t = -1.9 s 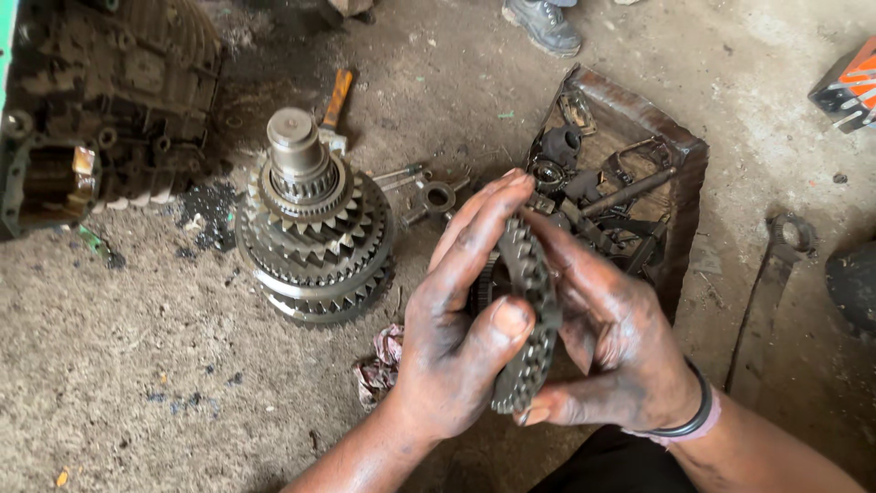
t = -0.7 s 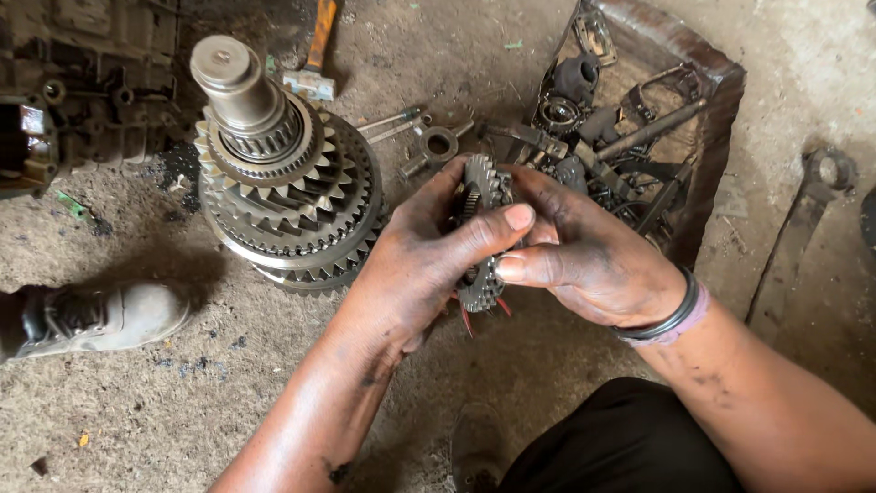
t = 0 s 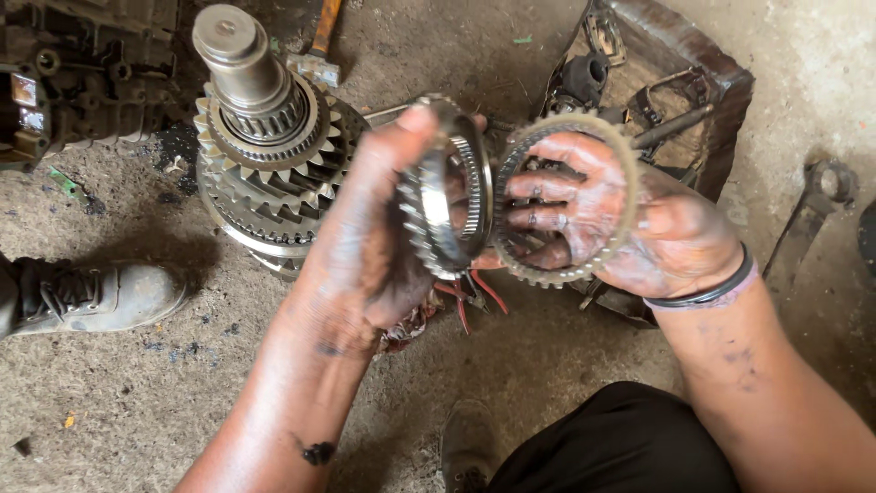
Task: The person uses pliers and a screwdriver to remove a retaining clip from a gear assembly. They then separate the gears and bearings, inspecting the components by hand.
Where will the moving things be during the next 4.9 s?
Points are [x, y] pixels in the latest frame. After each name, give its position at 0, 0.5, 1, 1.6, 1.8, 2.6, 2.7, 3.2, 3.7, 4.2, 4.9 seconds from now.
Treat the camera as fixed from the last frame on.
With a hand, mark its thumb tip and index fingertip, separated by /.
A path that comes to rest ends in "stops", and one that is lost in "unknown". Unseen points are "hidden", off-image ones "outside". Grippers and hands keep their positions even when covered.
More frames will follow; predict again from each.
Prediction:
steel toothed synchronizer cone: [443, 188] [429, 186] [426, 194] [437, 196] [456, 206] [499, 222] [502, 222] [505, 226] [503, 229] [478, 218] [444, 210]
thin bronze synchronizer ring: [565, 200] [594, 190] [611, 172] [582, 175] [548, 201] [517, 221] [520, 221] [528, 231] [525, 235] [509, 203] [565, 172]
left hand: [408, 133]/[473, 141] [347, 92]/[477, 136] [352, 104]/[475, 149] [377, 112]/[476, 154] [417, 113]/[478, 153] [502, 177]/[521, 171] [505, 181]/[521, 167] [526, 179]/[517, 179] [519, 185]/[516, 185] [473, 151]/[492, 160] [415, 161]/[458, 173]
right hand: [643, 220]/[527, 143] [710, 196]/[547, 145] [748, 140]/[562, 148] [675, 169]/[548, 135] [577, 256]/[550, 130] [518, 301]/[518, 140] [521, 303]/[515, 139] [540, 300]/[507, 149] [538, 299]/[502, 154] [530, 249]/[487, 133] [578, 148]/[578, 148]

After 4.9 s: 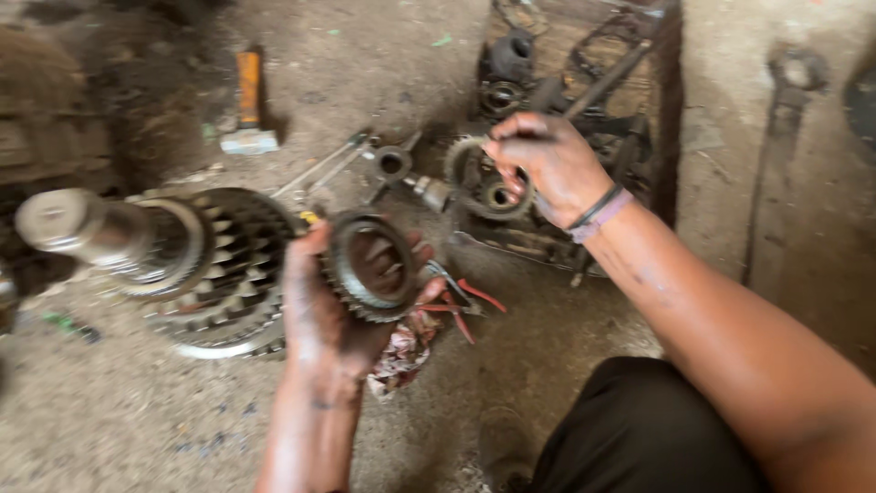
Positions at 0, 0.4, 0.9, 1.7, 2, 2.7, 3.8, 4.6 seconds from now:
steel toothed synchronizer cone: [371, 264] [424, 283] [456, 366] [432, 332] [481, 285] [672, 231] [563, 265] [472, 251]
thin bronze synchronizer ring: [490, 178] [459, 201] [433, 221] [414, 238] stops
left hand: [320, 231]/[378, 219] [372, 248]/[426, 252] [466, 366]/[451, 377] [429, 347]/[428, 324] [441, 296]/[445, 287] [412, 316]/[416, 311] [521, 330]/[497, 277] [489, 288]/[492, 255]
right hand: [494, 151]/[496, 149] [459, 204]/[465, 198] [416, 213]/[425, 200] [418, 272]/[396, 266] [468, 257]/[470, 261] [705, 213]/[695, 209] [607, 273]/[588, 258] [496, 315]/[479, 198]

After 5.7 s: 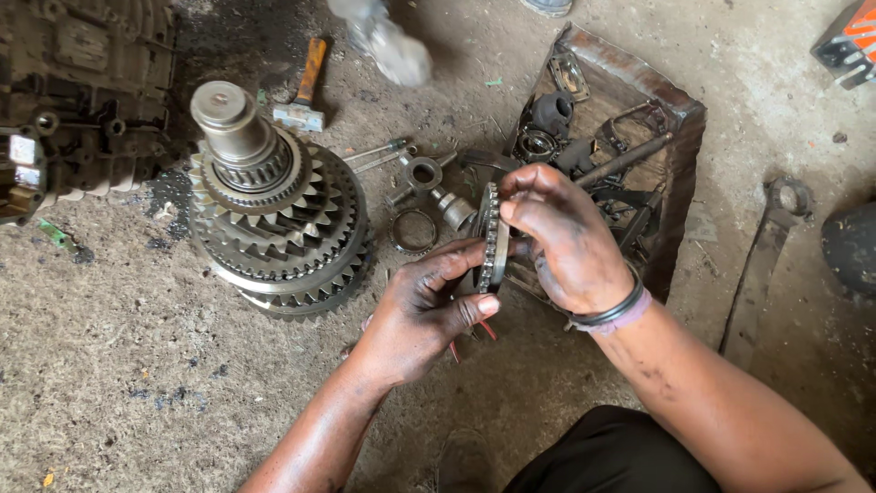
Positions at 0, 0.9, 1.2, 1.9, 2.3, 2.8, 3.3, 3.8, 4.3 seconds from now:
steel toothed synchronizer cone: [491, 240] [462, 251] [672, 256] hidden hidden hidden hidden hidden hidden
small helical gear with splined collar: [253, 174] [253, 174] [253, 174] [253, 174] [253, 174] [257, 199] [246, 199] [101, 127] outside
left hand: [496, 305]/[503, 247] [432, 268]/[440, 251] [419, 281]/[424, 272] [405, 272]/[403, 251] [97, 206]/[64, 164] [275, 270]/[226, 139] [291, 264]/[242, 152] [233, 224]/[155, 62] outside
right hand: [510, 207]/[503, 192] [468, 237]/[472, 217] [677, 254]/[687, 247] [651, 301]/[652, 300] [628, 202]/[630, 197] [297, 266]/[293, 114] [311, 253]/[294, 142] [236, 225]/[207, 36] [157, 228]/[146, 49]

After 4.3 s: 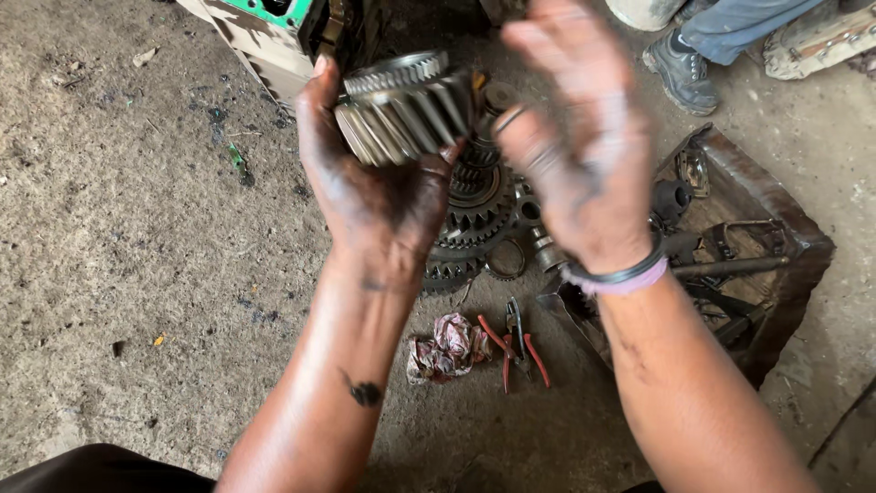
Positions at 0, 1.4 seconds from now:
small helical gear with splined collar: [404, 112] [441, 142]
left hand: [312, 77]/[374, 54] [343, 115]/[408, 84]
right hand: [500, 145]/[531, 48] [717, 76]/[617, 105]

